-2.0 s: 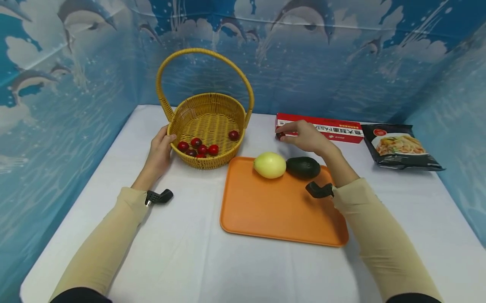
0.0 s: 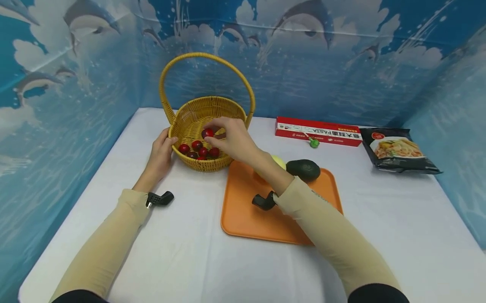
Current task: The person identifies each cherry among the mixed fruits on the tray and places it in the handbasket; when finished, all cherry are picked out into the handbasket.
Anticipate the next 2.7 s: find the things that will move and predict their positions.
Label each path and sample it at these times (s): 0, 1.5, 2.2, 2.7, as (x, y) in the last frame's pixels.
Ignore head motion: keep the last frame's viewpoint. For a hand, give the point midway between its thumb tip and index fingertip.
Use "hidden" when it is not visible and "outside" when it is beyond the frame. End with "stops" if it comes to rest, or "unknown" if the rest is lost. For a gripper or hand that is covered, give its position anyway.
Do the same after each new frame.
dark red cherry: (207, 134) (198, 125) stops
right hand: (212, 134) (332, 155) (369, 171) (358, 178)

